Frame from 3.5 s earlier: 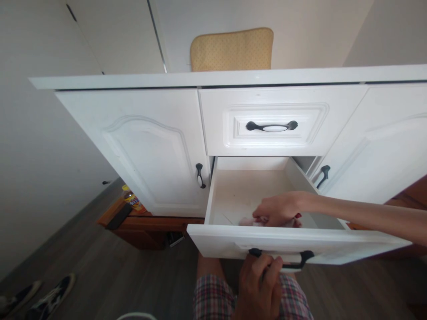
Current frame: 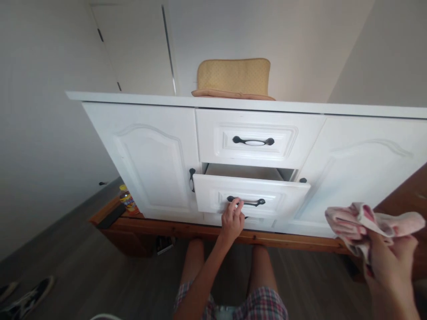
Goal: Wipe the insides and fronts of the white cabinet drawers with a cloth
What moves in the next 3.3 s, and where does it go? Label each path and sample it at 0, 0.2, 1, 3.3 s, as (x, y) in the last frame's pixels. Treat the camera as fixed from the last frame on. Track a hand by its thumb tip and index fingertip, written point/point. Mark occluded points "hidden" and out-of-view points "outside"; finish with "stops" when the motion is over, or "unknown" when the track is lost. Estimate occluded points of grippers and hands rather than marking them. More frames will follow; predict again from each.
pink and white cloth: (367, 227) (336, 242) (249, 167) (293, 292)
white drawer with black handle: (248, 196) (244, 185) stops
white drawer with black handle: (248, 221) (248, 221) (248, 221) (237, 214)
left hand: (237, 210)/(241, 201) (240, 199)/(241, 186) (194, 266)/(191, 250) (234, 228)/(237, 215)
right hand: (352, 215)/(368, 218) (334, 238)/(354, 245) (240, 178)/(241, 168) (274, 314)/(284, 303)

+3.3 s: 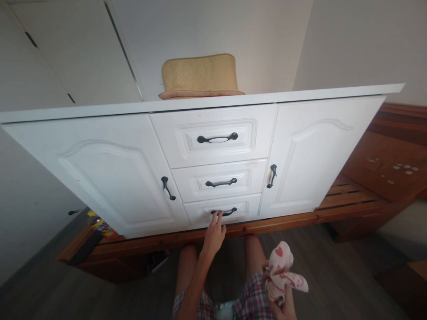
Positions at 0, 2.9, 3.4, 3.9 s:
pink and white cloth: (283, 271) (219, 238) (232, 205) (254, 244)
white drawer with black handle: (223, 212) hidden hidden (234, 266)
right hand: (268, 296)/(276, 283) (221, 251)/(216, 242) (227, 202)/(231, 205) (249, 252)/(240, 246)

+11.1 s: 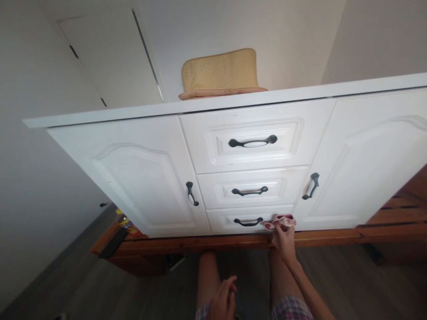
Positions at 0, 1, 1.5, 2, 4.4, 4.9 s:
pink and white cloth: (280, 222) (333, 302) (347, 262) (374, 186) (265, 184) (281, 238)
white drawer with black handle: (251, 188) (250, 186) (250, 186) (258, 221) (275, 269) (271, 265)
left hand: (232, 290)/(239, 277) (248, 203)/(250, 193) (248, 198)/(249, 194) (256, 243)/(261, 239) (264, 295)/(266, 286) (263, 294)/(267, 284)
right hand: (273, 232)/(273, 225) (340, 304)/(339, 302) unknown

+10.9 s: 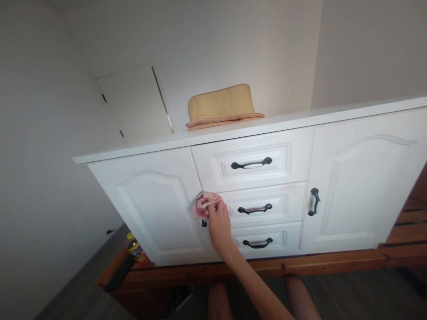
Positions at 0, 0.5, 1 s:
pink and white cloth: (206, 204) (236, 220) (284, 190)
right hand: (217, 213)/(211, 203) (247, 228)/(240, 222) (283, 205)/(284, 193)

